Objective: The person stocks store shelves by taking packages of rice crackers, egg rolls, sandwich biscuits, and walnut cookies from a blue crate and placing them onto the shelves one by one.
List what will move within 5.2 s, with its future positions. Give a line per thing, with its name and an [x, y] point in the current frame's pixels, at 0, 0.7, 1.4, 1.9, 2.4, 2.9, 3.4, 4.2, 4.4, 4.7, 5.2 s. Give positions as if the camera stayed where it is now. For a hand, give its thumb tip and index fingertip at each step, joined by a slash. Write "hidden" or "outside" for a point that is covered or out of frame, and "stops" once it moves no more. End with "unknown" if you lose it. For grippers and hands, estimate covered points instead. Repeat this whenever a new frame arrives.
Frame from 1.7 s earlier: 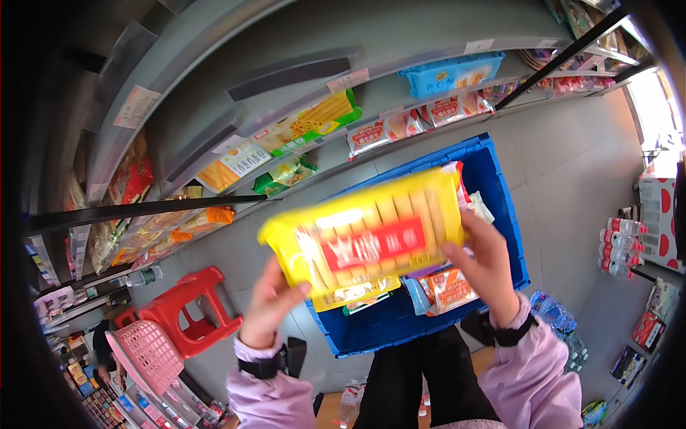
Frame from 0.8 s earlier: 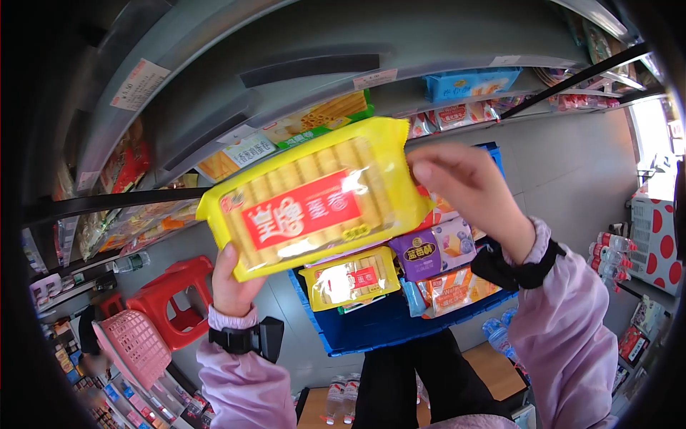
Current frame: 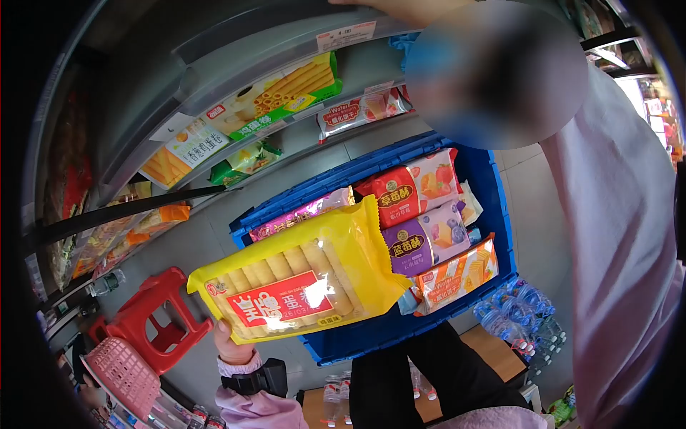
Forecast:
yellow egg roll pack: [298, 281] [305, 275] [330, 256] outside [278, 1] [273, 13] stops
yellow egg roll pack: [336, 293] [336, 293] [336, 293] [336, 293] [336, 293] [336, 293] [326, 286] [300, 358] [352, 395] [404, 358] [286, 89]
left hand: [215, 324]/[226, 285] [225, 323]/[239, 281] [249, 320]/[247, 262] [194, 48]/[178, 23] [204, 45]/[176, 34] [223, 268]/[201, 243] [292, 296]/[291, 291] [223, 389]/[208, 333] outside/[222, 364] [290, 419]/[262, 353] [126, 192]/[149, 103]
right hand: outside outside [446, 251]/[427, 224] [447, 12]/outside outside [457, 208]/[453, 186] [365, 291]/[375, 272] [459, 358]/[459, 287] [512, 365]/[521, 288] [543, 322]/[528, 242] [473, 95]/[445, 24]

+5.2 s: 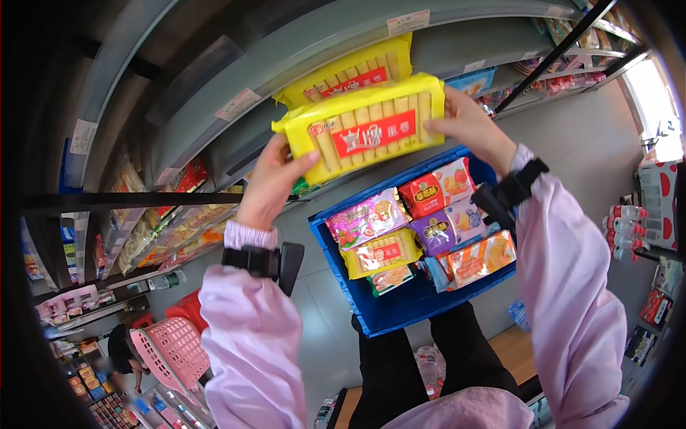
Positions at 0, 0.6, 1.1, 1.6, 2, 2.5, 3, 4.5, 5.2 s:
yellow egg roll pack: [364, 129] [351, 79] [347, 78] [358, 76] [358, 63] stops
yellow egg roll pack: [381, 253] [381, 253] [381, 253] [381, 253] [381, 253] [381, 253] [381, 252] [359, 121] [353, 86]
left hand: [317, 153]/[310, 128] [306, 104]/[296, 87] [313, 104]/[299, 90] [311, 106]/[295, 88] [315, 212]/[299, 190] [350, 282]/[344, 273] [354, 266]/[350, 256] [316, 144]/[294, 127] [309, 114]/[284, 103]
right hand: [426, 124]/[418, 95] [398, 67]/[399, 49] [396, 66]/[400, 44] [406, 79]/[415, 49] [440, 184]/[442, 155] [421, 280]/[420, 265] [408, 260]/[416, 244] [422, 122]/[431, 105] [409, 81]/[420, 69]

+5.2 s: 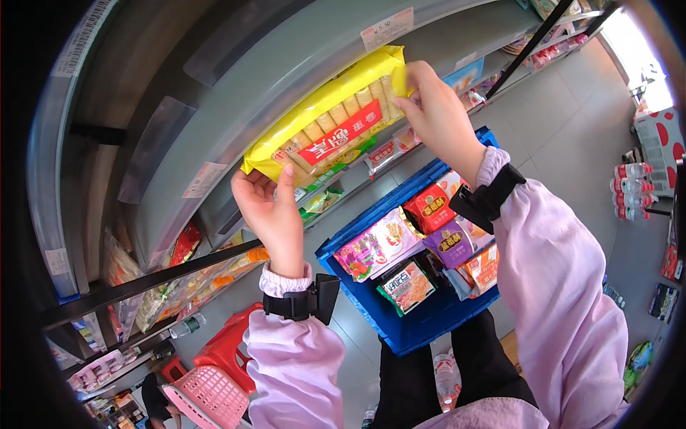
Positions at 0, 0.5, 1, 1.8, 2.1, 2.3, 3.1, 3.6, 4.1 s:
pink strawberry biscuit pack: [377, 243] [377, 243] [377, 243] [377, 243] [377, 243] [377, 243] [374, 245] [376, 256] [386, 317]
left hand: [288, 167]/[256, 158] [284, 153]/[248, 147] [290, 150]/[258, 142] [302, 166]/[270, 144] [304, 174]/[270, 144] [295, 197]/[256, 176] [352, 274]/[344, 266] [353, 278]/[349, 271] [354, 350]/[343, 331]
right hand: [399, 100]/[409, 83] [385, 88]/[396, 68] [389, 86]/[394, 64] [416, 105]/[396, 67] [418, 112]/[396, 76] [416, 132]/[412, 92] [411, 237]/[413, 218] [408, 254]/[407, 239] [437, 316]/[436, 298]

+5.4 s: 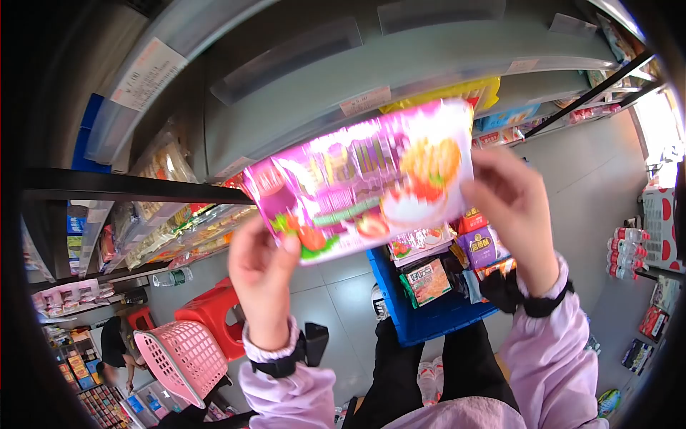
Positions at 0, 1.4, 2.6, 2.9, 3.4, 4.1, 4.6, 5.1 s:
pink strawberry biscuit pack: [359, 180] [339, 106] [290, 65] stops
left hand: [294, 240]/[277, 211] [255, 157]/[253, 137] [237, 115]/[229, 98] [231, 177]/[199, 148] [380, 304]/[380, 288] [412, 289]/[412, 276] [410, 279]/[399, 270] [396, 246]/[394, 244]
right hand: [466, 189]/[464, 161] [448, 111]/[444, 87] [382, 60]/[384, 27] [433, 123]/[425, 75] [456, 292]/[456, 274] [467, 289]/[467, 279] [471, 285]/[469, 274] [443, 235]/[446, 225]

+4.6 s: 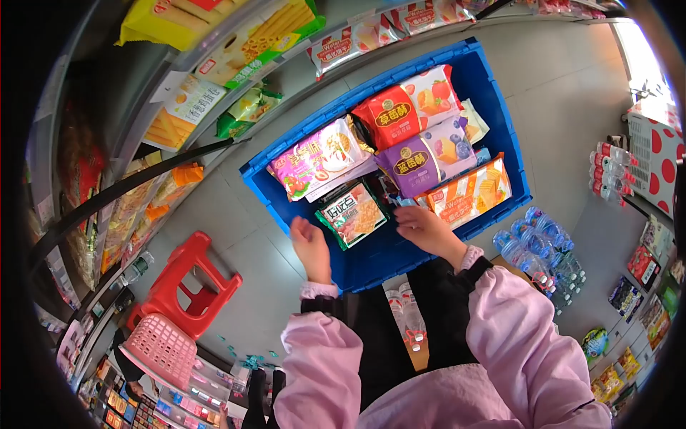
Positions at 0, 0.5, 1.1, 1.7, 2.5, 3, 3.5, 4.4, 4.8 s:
pink strawberry biscuit pack: [319, 158] [314, 161] [330, 281] [234, 344] hidden hidden hidden hidden hidden
left hand: [314, 226]/[299, 216] [292, 183]/[291, 179] [292, 300]/[289, 285] [196, 363]/[177, 342] unknown
right hand: [400, 230]/[396, 211] [352, 157]/[357, 141] [372, 278]/[373, 267] [294, 371]/[289, 345] unknown

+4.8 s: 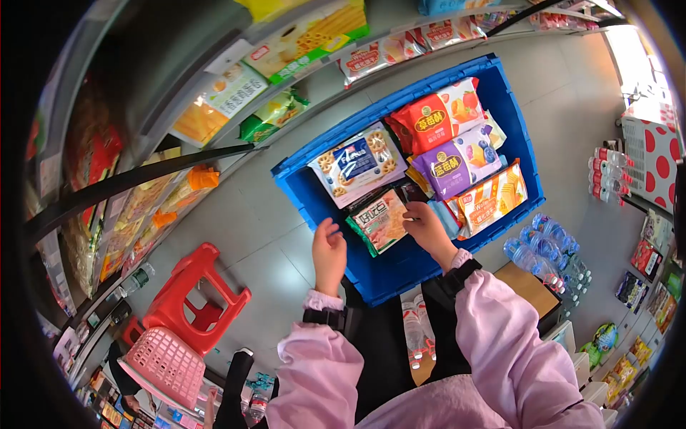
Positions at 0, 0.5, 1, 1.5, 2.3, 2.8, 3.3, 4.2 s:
blue and white Fustua biscuit pack: [357, 162] [352, 162] [409, 270] [557, 271] hidden hidden hidden hidden
left hand: [338, 235]/[329, 219] [337, 185]/[331, 179] [372, 304]/[362, 294] [499, 343]/[481, 322] unknown
right hand: [402, 222]/[405, 204] [378, 174]/[384, 151] [474, 285]/[478, 260] [625, 291]/[633, 261] unknown

